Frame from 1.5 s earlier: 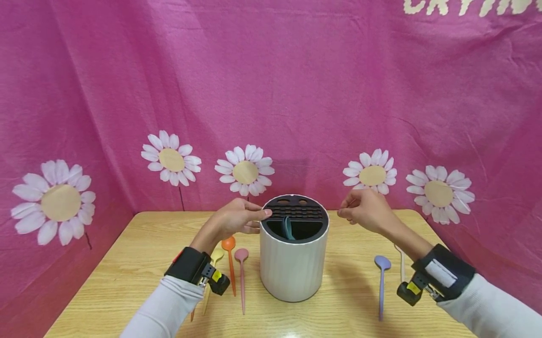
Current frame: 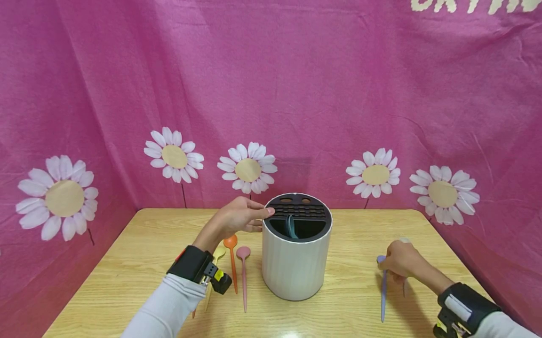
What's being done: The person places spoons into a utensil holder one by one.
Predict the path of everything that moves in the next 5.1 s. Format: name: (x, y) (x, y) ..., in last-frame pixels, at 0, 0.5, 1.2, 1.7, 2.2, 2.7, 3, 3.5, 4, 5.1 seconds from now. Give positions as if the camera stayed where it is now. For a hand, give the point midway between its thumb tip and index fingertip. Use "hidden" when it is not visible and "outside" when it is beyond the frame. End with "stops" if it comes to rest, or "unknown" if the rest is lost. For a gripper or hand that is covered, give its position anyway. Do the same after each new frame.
purple plastic spoon: (384, 285) (384, 285) (382, 286) (387, 286) (387, 285) (388, 285) (389, 284) (386, 279) (382, 273) (365, 236)
right hand: (385, 264) (383, 272) (381, 272) (383, 270) (385, 271) (385, 270) (385, 268) (381, 266) (375, 260) (359, 226)

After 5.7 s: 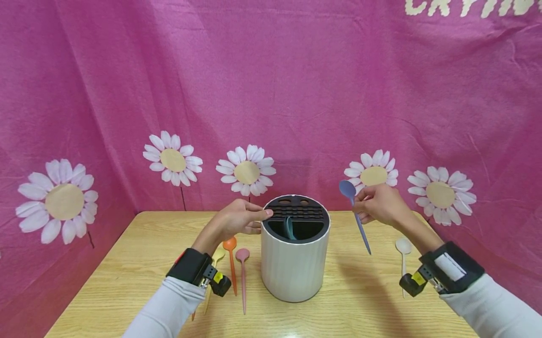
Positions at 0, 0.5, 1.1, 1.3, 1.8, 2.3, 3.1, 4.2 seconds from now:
purple plastic spoon: (357, 215) (351, 201) (347, 191) (345, 189) (337, 181) (326, 177) (318, 200) (315, 218)
right hand: (352, 206) (348, 193) (345, 183) (343, 179) (336, 171) (327, 169) (321, 192) (317, 211)

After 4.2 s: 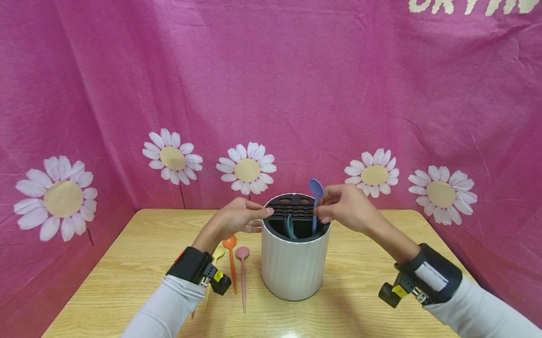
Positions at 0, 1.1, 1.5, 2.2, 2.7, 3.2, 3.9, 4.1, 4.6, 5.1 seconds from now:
purple plastic spoon: (315, 217) (312, 222) (294, 234) stops
right hand: (318, 210) (317, 215) (315, 215) (316, 214) (330, 202) (357, 195) (383, 209) (386, 214) (397, 233) (400, 251)

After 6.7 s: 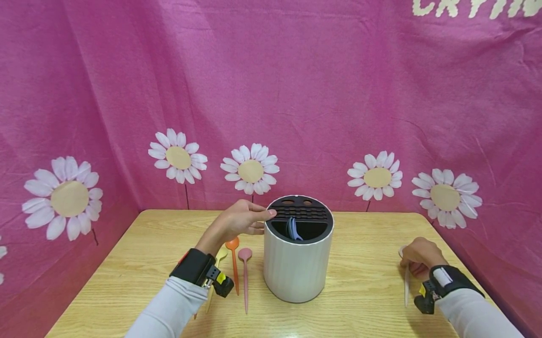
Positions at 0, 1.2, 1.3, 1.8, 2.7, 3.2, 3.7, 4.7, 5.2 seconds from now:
white plastic spoon: (406, 273) (396, 262) (394, 257) (380, 240) (369, 217) (358, 207) (346, 191) (325, 183) (322, 198)
right hand: (401, 260) (397, 245) (394, 242) (379, 224) (363, 205) (354, 197) (344, 180) (324, 171) (321, 187)

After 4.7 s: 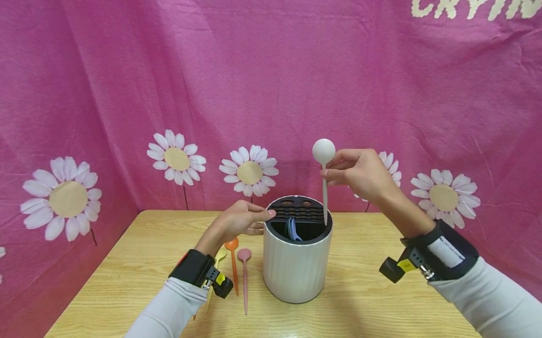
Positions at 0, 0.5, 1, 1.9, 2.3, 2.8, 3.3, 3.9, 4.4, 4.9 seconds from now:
white plastic spoon: (324, 183) (321, 199) (318, 216) (317, 227) (314, 230) (303, 235) stops
right hand: (323, 172) (320, 188) (318, 205) (316, 216) (318, 217) (319, 217) (319, 213) (326, 199) (318, 213) (318, 212)

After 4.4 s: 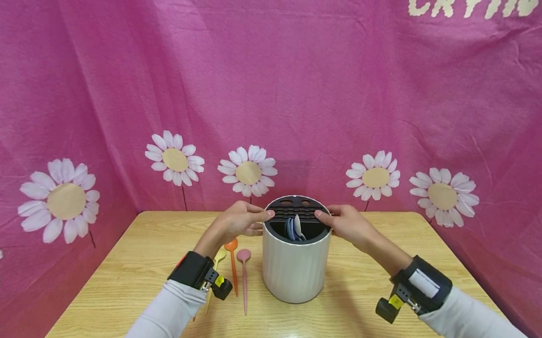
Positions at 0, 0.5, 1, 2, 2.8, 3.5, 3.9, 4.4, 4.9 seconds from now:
left hand: (277, 213) (277, 213) (277, 214) (277, 213) (274, 212) (225, 229) (206, 251) (205, 262) (207, 267)

